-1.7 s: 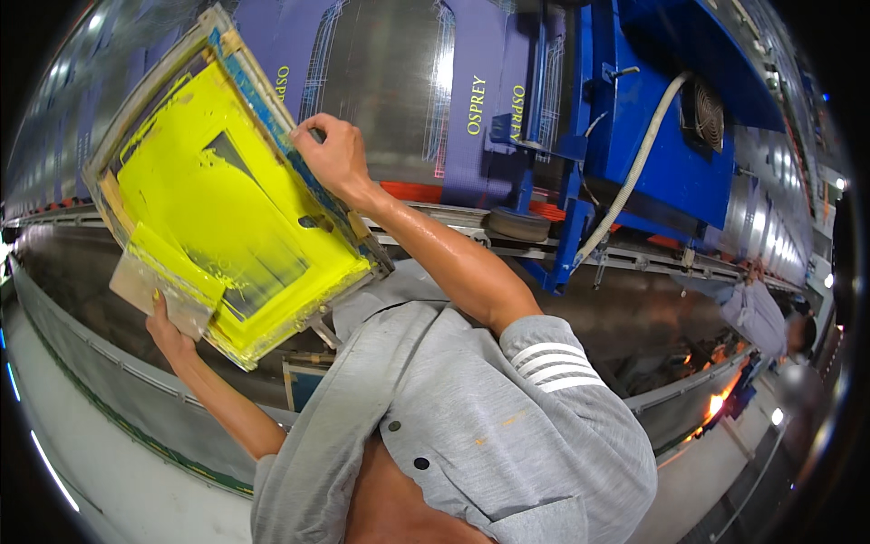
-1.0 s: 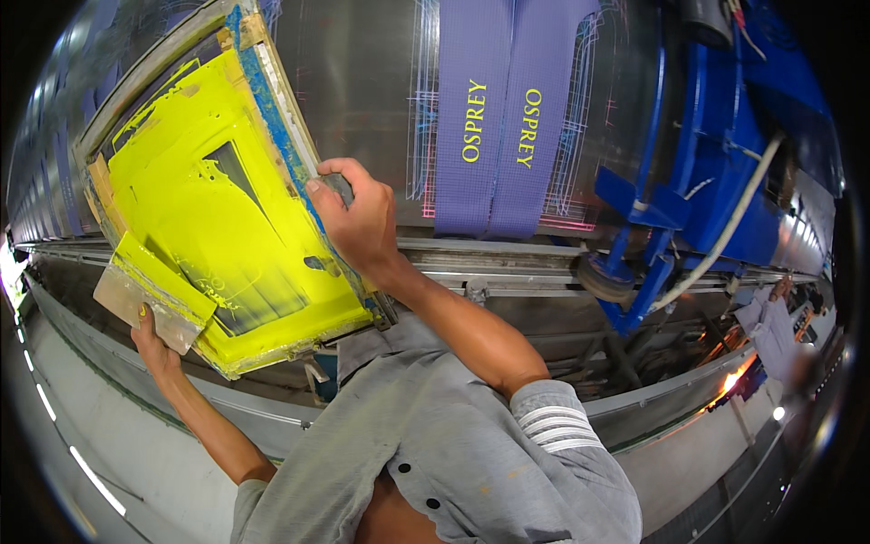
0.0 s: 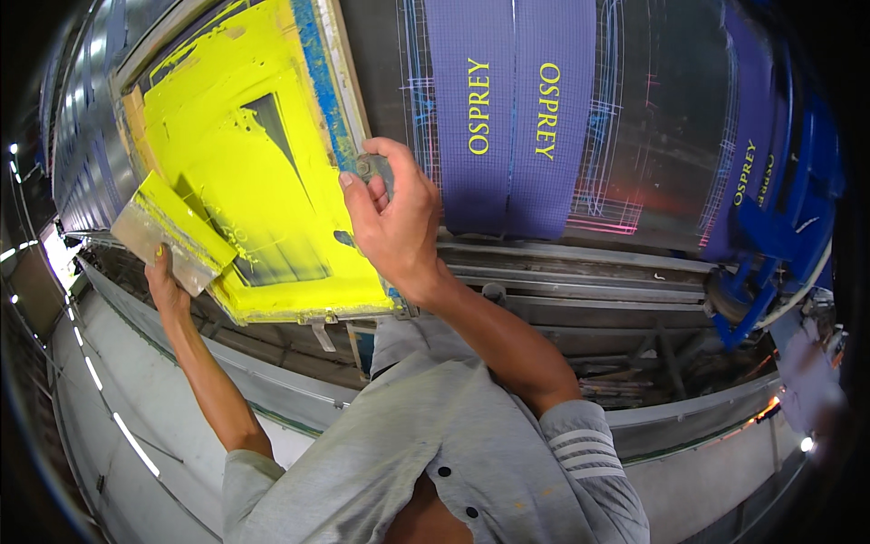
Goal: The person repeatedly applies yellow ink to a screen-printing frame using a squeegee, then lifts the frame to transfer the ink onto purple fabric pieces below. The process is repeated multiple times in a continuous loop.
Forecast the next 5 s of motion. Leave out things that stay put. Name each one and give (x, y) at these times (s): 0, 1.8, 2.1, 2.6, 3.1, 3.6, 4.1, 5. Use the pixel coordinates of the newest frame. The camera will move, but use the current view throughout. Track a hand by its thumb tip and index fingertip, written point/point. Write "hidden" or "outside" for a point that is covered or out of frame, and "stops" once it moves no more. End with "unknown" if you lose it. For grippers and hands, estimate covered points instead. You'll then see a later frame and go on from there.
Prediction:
screen-printing frame with yellow ink: (258, 163) (570, 127) (570, 127) (570, 127) (570, 127) (570, 127) (570, 127) (546, 154)
wooden-handled squeegee: (173, 235) (551, 186) (562, 52) (529, 227) (551, 51) (544, 133) (543, 194) (544, 216)
left hand: (162, 243)/(164, 228) (521, 188)/(537, 175) (515, 51)/(523, 48) (490, 223)/(509, 213) (501, 55)/(517, 45) (498, 136)/(514, 127) (498, 196)/(516, 181) (510, 219)/(531, 197)
right hand: (352, 175)/(368, 152) (627, 164)/(630, 135) (613, 70)/(606, 63) (570, 230)/(564, 225) (602, 64)/(589, 57) (595, 145)/(582, 137) (586, 200)/(581, 195) (705, 130)/(697, 133)

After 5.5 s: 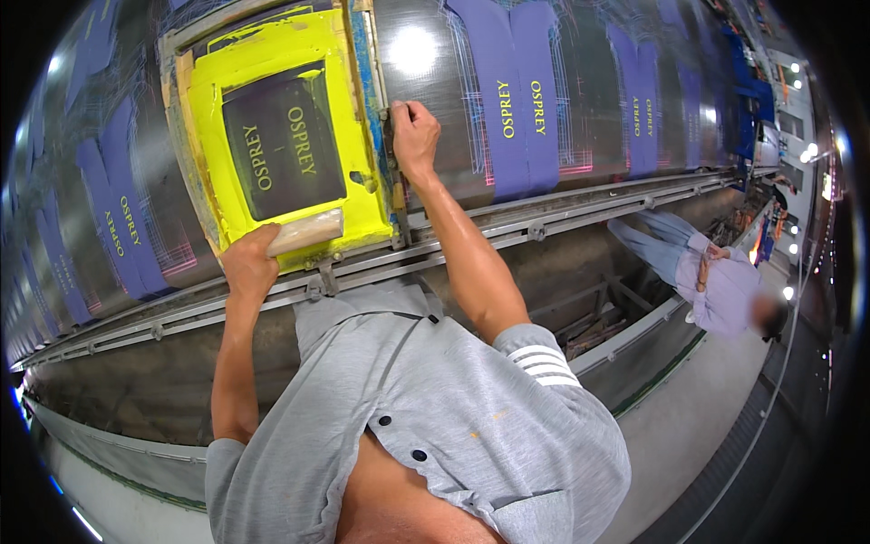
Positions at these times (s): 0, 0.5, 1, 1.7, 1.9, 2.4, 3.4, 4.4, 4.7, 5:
screen-printing frame with yellow ink: (281, 133) (305, 148) (305, 148) (305, 148) (305, 148) (305, 148) (374, 104) (455, 103) (494, 112) (494, 112)
wooden-handled squeegee: (292, 237) (342, 180) (338, 136) (335, 85) (348, 199) (336, 93) (401, 180) (411, 192) (396, 80) (395, 121)
left hand: (264, 251)/(275, 227) (315, 195)/(325, 174) (311, 149)/(315, 144) (302, 106)/(318, 92) (325, 209)/(327, 205) (305, 106)/(318, 94) (368, 192)/(379, 175) (382, 204)/(395, 183) (363, 87)/(371, 82) (373, 124)/(385, 113)
right hand: (398, 103)/(399, 109) (448, 101)/(460, 98) (372, 130)/(370, 129) (372, 89)/(368, 88) (380, 192)/(375, 188) (375, 91)/(373, 92) (508, 72)/(502, 75) (506, 99)/(504, 99) (429, 95)/(426, 81) (425, 130)/(425, 123)

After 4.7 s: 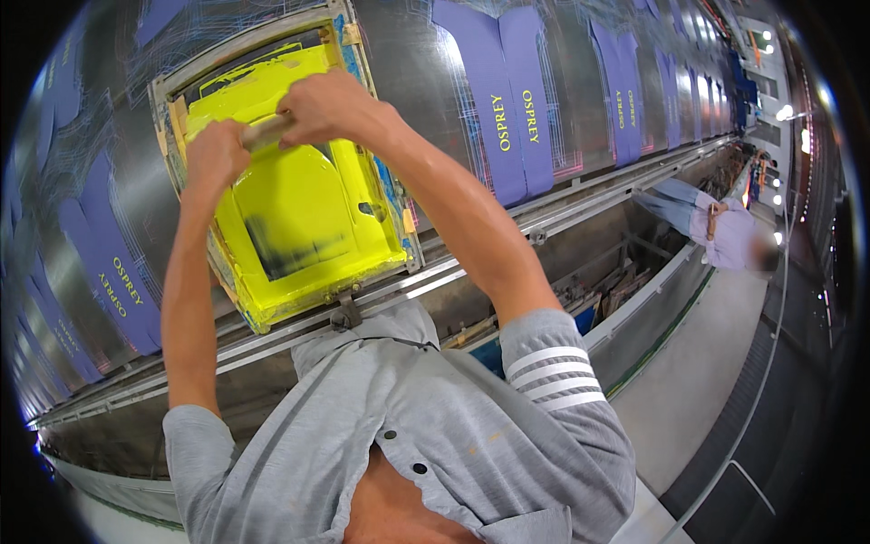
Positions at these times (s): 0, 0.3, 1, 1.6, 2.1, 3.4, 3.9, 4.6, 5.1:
screen-printing frame with yellow ink: (283, 170) (283, 170) (283, 170) (283, 170) (283, 170) (187, 224) (186, 244) stops
wooden-handled squeegee: (264, 131) (273, 172) (293, 122) (309, 154) (352, 244) (234, 301) (197, 209) (260, 294) (210, 206)
left hand: (236, 147)/(246, 137) (251, 182)/(263, 166) (265, 138)/(268, 137) (284, 174)/(286, 168) (331, 259)/(336, 244) (215, 316)/(219, 297) (175, 228)/(181, 215) (242, 303)/(251, 288) (194, 224)/(196, 218)
right hand: (293, 140)/(294, 122) (304, 172)/(305, 164) (325, 118)/(318, 115) (343, 147)/(339, 148) (378, 239)/(373, 233) (298, 148)/(303, 152) (243, 147)/(257, 131) (283, 286)/(280, 284) (237, 197)/(235, 193)

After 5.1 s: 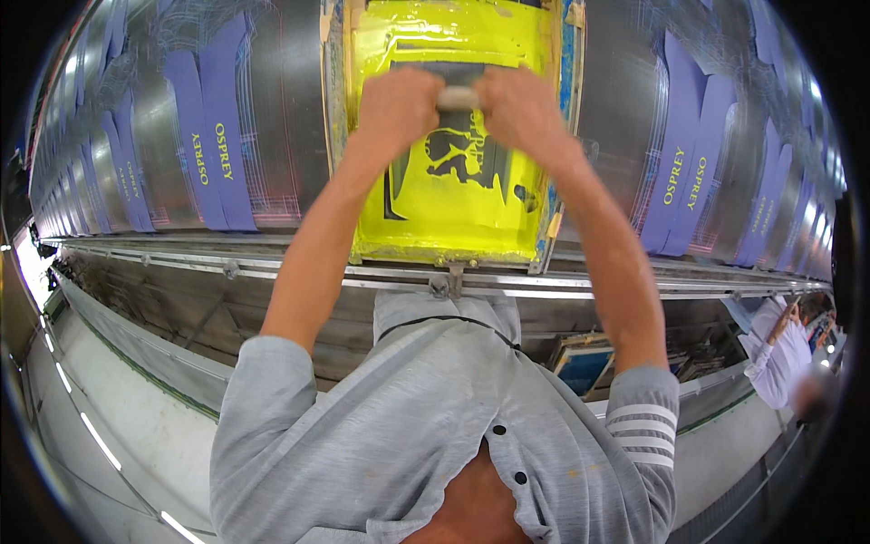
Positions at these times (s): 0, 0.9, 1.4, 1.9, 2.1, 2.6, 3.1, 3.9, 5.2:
screen-printing frame with yellow ink: (451, 122) (451, 122) (471, 103) (470, 105) (462, 98) (455, 95) (464, 121) stops
wooden-handled squeegee: (457, 98) (461, 164) (482, 183) (445, 181) (426, 186) (424, 171) (421, 43) (460, 67) (466, 202)
left hand: (427, 104)/(430, 100) (429, 171)/(442, 161) (450, 184)/(460, 176) (414, 183)/(434, 169) (394, 189)/(415, 172) (393, 173)/(410, 161) (397, 43)/(409, 36) (424, 72)/(437, 60) (433, 203)/(449, 188)
right hand: (493, 107)/(489, 102) (492, 167)/(488, 164) (594, 102)/(592, 103) (578, 108)/(573, 110) (562, 103)/(557, 106) (560, 98)/(560, 100) (454, 60)/(456, 57) (499, 79)/(493, 74) (511, 174)/(523, 143)

